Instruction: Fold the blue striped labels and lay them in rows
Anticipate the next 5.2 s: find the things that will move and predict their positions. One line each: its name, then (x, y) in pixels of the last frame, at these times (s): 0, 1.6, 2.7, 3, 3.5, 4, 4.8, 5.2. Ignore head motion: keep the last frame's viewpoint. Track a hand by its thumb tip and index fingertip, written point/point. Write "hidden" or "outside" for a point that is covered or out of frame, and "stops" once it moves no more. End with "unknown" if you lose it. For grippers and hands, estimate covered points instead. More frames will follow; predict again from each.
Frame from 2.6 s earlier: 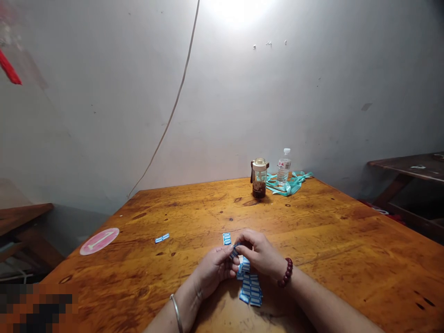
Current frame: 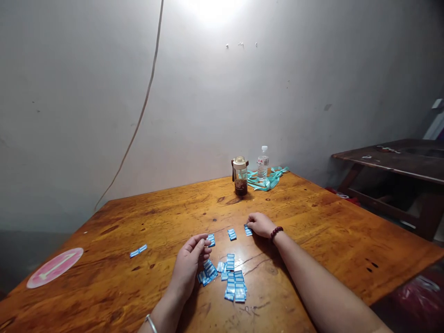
blue striped label strip: hidden (224, 271) (218, 263) (217, 260) (217, 253) (215, 253) (233, 225) (247, 227)
blue striped label strip: hidden (211, 272) (206, 269) (203, 257) (211, 257) (211, 258) (207, 248) (207, 248)
left hand: (207, 241)/(208, 237) (209, 280)/(211, 269) (203, 276)/(205, 272) (205, 256)/(207, 261) (211, 247)/(218, 246) (214, 251)/(219, 249) (204, 242)/(211, 243) (207, 245)/(209, 244)
right hand: (251, 224)/(249, 226) (232, 266)/(229, 265) (220, 262)/(222, 269) (219, 260)/(221, 259) (217, 252)/(223, 253) (216, 250)/(220, 253) (236, 219)/(238, 223) (247, 220)/(250, 222)

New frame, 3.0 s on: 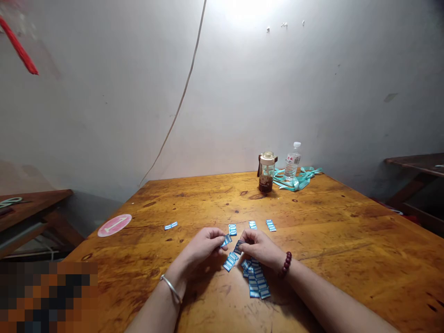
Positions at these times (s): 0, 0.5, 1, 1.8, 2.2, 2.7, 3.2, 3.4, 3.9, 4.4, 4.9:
blue striped label strip: (239, 247) (239, 240) (238, 241) (257, 218) (270, 222) stops
blue striped label strip: (226, 241) (235, 243) (234, 243) (231, 234) stops
left hand: (228, 240)/(229, 245) (235, 233)/(241, 234) (238, 238)/(242, 237) (228, 228)/(234, 231) (231, 232)/(232, 230) stops
right hand: (240, 247)/(243, 247) (239, 239)/(245, 241) (239, 238)/(242, 241) (261, 212)/(262, 216) (271, 215)/(274, 217) (272, 219)/(273, 221) (271, 220)/(272, 222) (272, 220)/(272, 221) (273, 216)/(274, 213) (270, 223)/(273, 220) (271, 214)/(273, 215)

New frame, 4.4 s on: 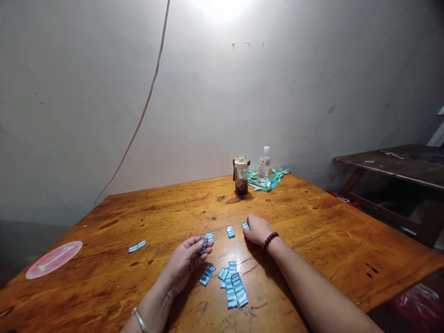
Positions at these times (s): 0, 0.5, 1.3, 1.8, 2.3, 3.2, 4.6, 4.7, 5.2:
blue striped label strip: (204, 245) (203, 245) (203, 246) (203, 245) (203, 245) (206, 249) (216, 250) (215, 247) (214, 246)
left hand: (206, 243)/(206, 241) (205, 243)/(206, 240) (205, 242)/(206, 240) (205, 243)/(205, 240) (205, 241)/(206, 243) (207, 249)/(207, 256) (214, 246)/(223, 251) (212, 244)/(221, 248) (213, 244)/(224, 247)
right hand: (247, 228)/(249, 224) (247, 218)/(249, 218) (247, 223)/(252, 221) (246, 227)/(249, 224) (256, 235)/(246, 221) (249, 230)/(248, 220) (218, 248)/(215, 242) (219, 245)/(212, 236) (215, 256)/(209, 233)

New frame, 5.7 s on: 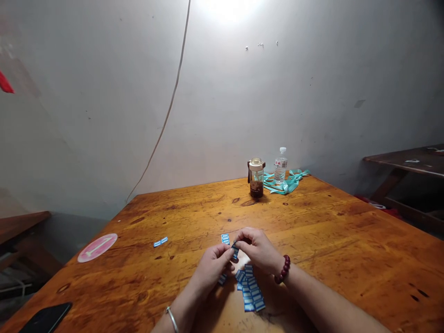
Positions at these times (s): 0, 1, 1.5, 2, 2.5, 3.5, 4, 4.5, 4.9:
blue striped label strip: (235, 252) (262, 230) stops
blue striped label strip: (257, 299) (257, 299) (257, 299) (251, 284) (235, 252) (231, 252) stops
left hand: (235, 249)/(238, 256) (224, 241)/(227, 242) (215, 237)/(218, 237) (224, 243)/(227, 246) (236, 252)/(236, 258) (231, 249)/(233, 249) (227, 244)/(229, 242) (228, 246)/(232, 246) (227, 245)/(230, 246)
right hand: (239, 243)/(237, 247) (264, 223)/(262, 226) (251, 275)/(246, 257) (248, 275)/(249, 273) (238, 244)/(239, 249) (237, 247)/(240, 248) (239, 241)/(242, 244) (233, 251)/(232, 250) (235, 246)/(237, 247)

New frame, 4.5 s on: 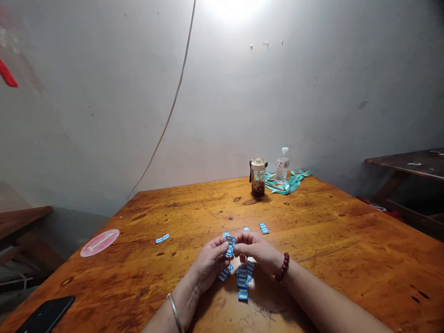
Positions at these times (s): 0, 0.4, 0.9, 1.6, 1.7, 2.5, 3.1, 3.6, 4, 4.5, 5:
blue striped label strip: (230, 247) (233, 246) (232, 246) (236, 241) (235, 239) (230, 246) (231, 242) (231, 242) (232, 239) (236, 242) (235, 249)
left hand: (230, 244)/(234, 244) (230, 243)/(233, 244) (231, 242)/(230, 245) (228, 240)/(230, 242) (229, 240)/(231, 241) (226, 238)/(234, 242) (231, 242)/(234, 247) (233, 242)/(236, 250) (233, 241)/(237, 247) (237, 248)/(240, 256) (237, 250)/(245, 261)
right hand: (235, 249)/(234, 247) (237, 244)/(239, 245) (234, 241)/(237, 247) (236, 239)/(235, 243) (237, 238)/(236, 240) (238, 242)/(230, 241) (237, 238)/(233, 241) (236, 240)/(229, 238) (236, 235)/(235, 240) (236, 240)/(232, 235) (237, 249)/(232, 244)

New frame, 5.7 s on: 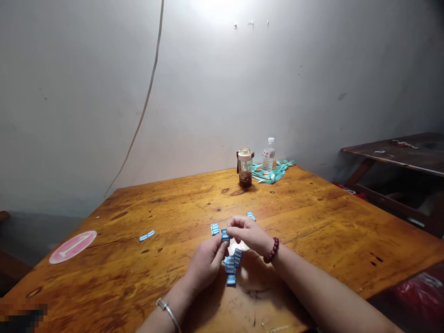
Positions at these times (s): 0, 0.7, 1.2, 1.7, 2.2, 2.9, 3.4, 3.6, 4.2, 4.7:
blue striped label strip: (225, 237) (260, 231) (259, 234) stops
blue striped label strip: (230, 265) (230, 265) (230, 265) (229, 263) (222, 247) (219, 240) (214, 237) (217, 238) (216, 235) (221, 236)
left hand: (229, 244)/(231, 253) (223, 241)/(227, 240) (219, 236)/(222, 238) (213, 233)/(216, 237) (224, 240)/(222, 244) (220, 234)/(219, 238) (216, 233)/(216, 233) (217, 233)/(217, 235) (216, 231)/(217, 234) (221, 235)/(220, 239)
right hand: (227, 232)/(230, 235) (261, 225)/(259, 226) (261, 225)/(259, 222) (233, 266)/(234, 259) (227, 246)/(227, 241) (226, 234)/(225, 227) (231, 225)/(235, 224) (224, 238)/(226, 238) (227, 239)/(225, 241) (226, 234)/(225, 236)

